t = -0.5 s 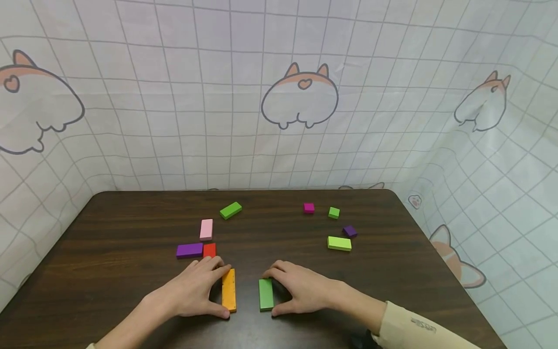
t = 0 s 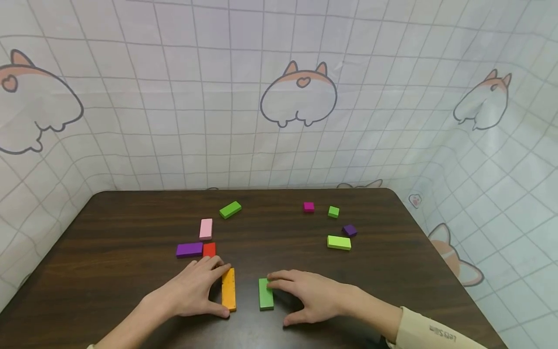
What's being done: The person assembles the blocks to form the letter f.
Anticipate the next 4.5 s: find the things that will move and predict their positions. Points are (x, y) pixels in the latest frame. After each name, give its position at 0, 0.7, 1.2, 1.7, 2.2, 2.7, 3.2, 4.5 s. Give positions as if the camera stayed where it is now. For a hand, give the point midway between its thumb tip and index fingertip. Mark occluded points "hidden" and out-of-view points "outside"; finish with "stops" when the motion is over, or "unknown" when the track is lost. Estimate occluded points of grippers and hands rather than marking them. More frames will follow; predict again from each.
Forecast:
long orange block: (228, 290) (228, 290) (229, 289) (232, 281) (241, 272) (250, 263) (255, 257) (262, 258)
left hand: (234, 284) (234, 285) (235, 285) (237, 278) (245, 269) (253, 258) (258, 253) (266, 255)

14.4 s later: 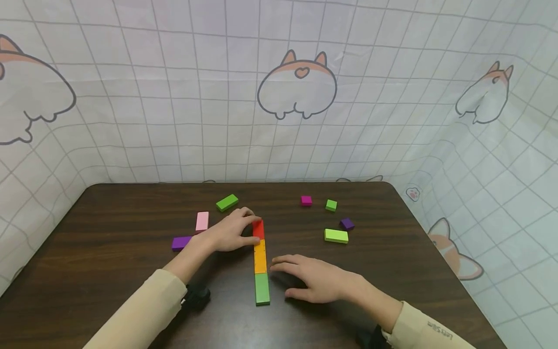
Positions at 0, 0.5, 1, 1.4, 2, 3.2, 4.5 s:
lime yellow-green block: (337, 236) (337, 236) (337, 236) (333, 233) (329, 232) (298, 221) (274, 222)
left hand: (261, 229) (256, 241) (258, 252) stops
right hand: (278, 277) (311, 232) (326, 230) (328, 233) (323, 230) (295, 220) (272, 221)

